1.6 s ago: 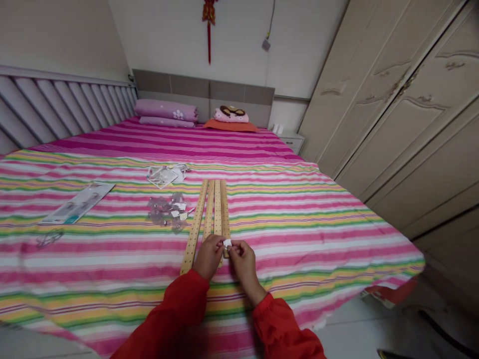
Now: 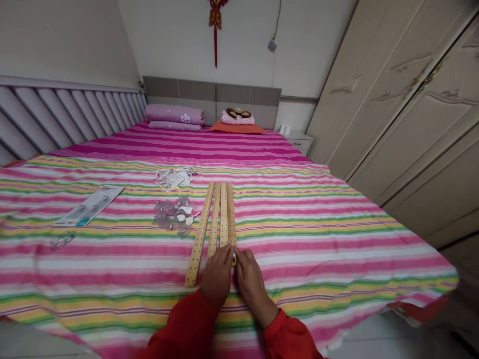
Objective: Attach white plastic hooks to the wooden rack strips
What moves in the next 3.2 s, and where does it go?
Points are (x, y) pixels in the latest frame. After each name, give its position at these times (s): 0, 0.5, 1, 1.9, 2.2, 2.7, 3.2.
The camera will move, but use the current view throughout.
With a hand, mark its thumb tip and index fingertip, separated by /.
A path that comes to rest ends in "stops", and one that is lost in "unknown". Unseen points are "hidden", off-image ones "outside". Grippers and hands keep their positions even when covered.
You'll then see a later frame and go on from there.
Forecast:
white plastic adhesive hook: (181, 217) (181, 217) (180, 217) (206, 219) (230, 230) (232, 235) (234, 234)
left hand: (226, 262)/(235, 249) (222, 254)/(229, 242) (182, 219)/(179, 219) (205, 219)/(206, 217) (233, 230)/(232, 225) (233, 232)/(230, 226) (229, 236)/(233, 231)
right hand: (239, 258)/(230, 246) (239, 256)/(233, 246) (241, 254)/(238, 252) (236, 237)/(235, 234) (232, 231)/(233, 228) (234, 230)/(237, 229) (236, 230)/(237, 231)

